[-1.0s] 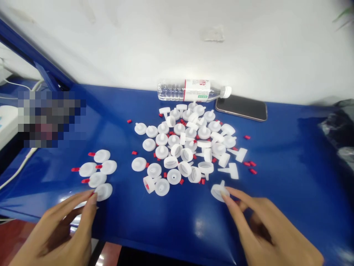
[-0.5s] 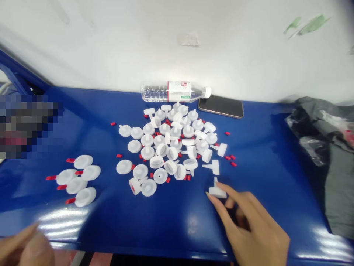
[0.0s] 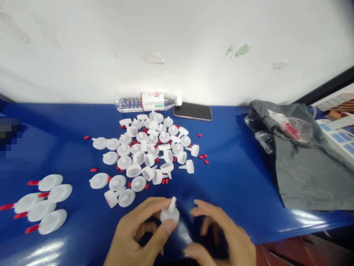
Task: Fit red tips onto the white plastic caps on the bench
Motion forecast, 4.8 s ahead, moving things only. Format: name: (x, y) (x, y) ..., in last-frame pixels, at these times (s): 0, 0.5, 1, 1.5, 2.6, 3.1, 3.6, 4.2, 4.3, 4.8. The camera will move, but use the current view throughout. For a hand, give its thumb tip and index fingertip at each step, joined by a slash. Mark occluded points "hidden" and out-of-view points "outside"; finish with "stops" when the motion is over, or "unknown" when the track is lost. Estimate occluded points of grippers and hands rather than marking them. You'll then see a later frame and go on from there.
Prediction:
white plastic nozzle cap: (170, 214) (170, 215) (164, 225) (136, 237) (81, 217) stops
white plastic nozzle cap: (189, 167) (189, 167) (189, 167) (189, 167) (188, 179) hidden hidden (153, 218) (153, 217) (149, 223)
small red tip: hidden hidden (164, 231) (139, 248) (67, 221) stops
small red tip: hidden hidden hidden hidden hidden (205, 163) (203, 161) (139, 229) (140, 230) (142, 234)
left hand: (170, 218)/(174, 204) (175, 221)/(177, 209) (172, 226)/(177, 216) (140, 237)/(143, 222) unknown
right hand: (195, 222)/(199, 202) (201, 212)/(198, 214) (169, 228)/(165, 230) (137, 249)/(129, 243) (183, 192)/(184, 179) (204, 162)/(205, 164) (203, 164)/(205, 164) (148, 219)/(138, 226) (151, 218)/(138, 226) (150, 230)/(143, 224)

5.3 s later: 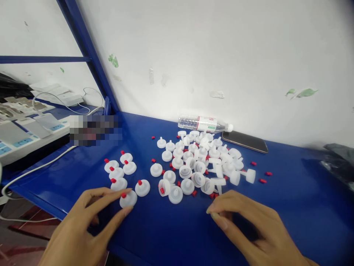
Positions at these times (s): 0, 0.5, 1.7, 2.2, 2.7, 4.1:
white plastic nozzle cap: (128, 199) (131, 162) stops
white plastic nozzle cap: (164, 188) (164, 188) (162, 185) (213, 244) (213, 229) hidden
small red tip: (124, 195) (128, 156) stops
left hand: (129, 200)/(123, 189) (133, 172)/(120, 166) (165, 191)/(160, 179) unknown
right hand: (216, 213)/(213, 219) (216, 220)/(213, 226) (213, 229)/(206, 231) (207, 259)/(204, 208) (204, 238)/(200, 219) (210, 222)/(195, 222)

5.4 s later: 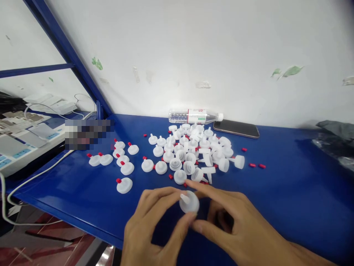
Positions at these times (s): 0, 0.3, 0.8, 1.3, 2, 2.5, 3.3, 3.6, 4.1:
white plastic nozzle cap: (189, 202) (196, 208) (196, 211) (195, 218) (122, 187) (116, 175) stops
white plastic nozzle cap: (147, 166) (147, 166) (147, 166) (147, 166) (147, 166) (147, 166) (195, 213) stops
small red tip: (167, 196) (167, 196) (174, 192) (186, 202) (118, 183) (110, 169) stops
small red tip: (145, 157) (145, 157) (145, 157) (145, 157) (145, 157) (145, 157) (145, 157) (145, 158) (161, 172)
left hand: (186, 211)/(185, 196) (171, 203)/(167, 183) (170, 191)/(176, 190) (183, 205)/(188, 203) (120, 186)/(115, 183) (116, 171)/(107, 160) (170, 184)/(172, 178) (144, 156)/(148, 157) (162, 174)/(162, 169)
right hand: (191, 219)/(182, 189) (188, 225)/(181, 200) (191, 227)/(184, 210) (195, 237)/(197, 237) (193, 216)/(180, 206) (196, 213)/(183, 214) (187, 230)/(180, 209) (189, 235)/(181, 211) (190, 233)/(182, 210)

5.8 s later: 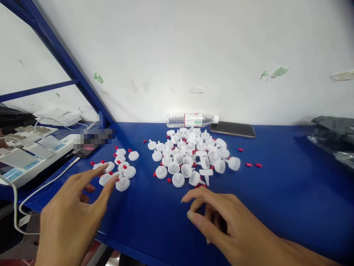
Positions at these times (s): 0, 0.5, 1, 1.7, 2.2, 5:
white plastic nozzle cap: (152, 146) (152, 146) (152, 146) (152, 148) (184, 191) (132, 187)
small red tip: (145, 141) (145, 141) (149, 137) (151, 143) (173, 183) (126, 184)
left hand: (112, 174)/(107, 166) (148, 139)/(146, 136) (153, 138)/(152, 137) (153, 144)/(152, 145) (177, 182)/(178, 182) unknown
right hand: (188, 214)/(181, 205) (192, 213)/(182, 210) (193, 214)/(182, 211) (193, 215)/(182, 215) (184, 239)/(178, 189) (203, 186)/(193, 179)

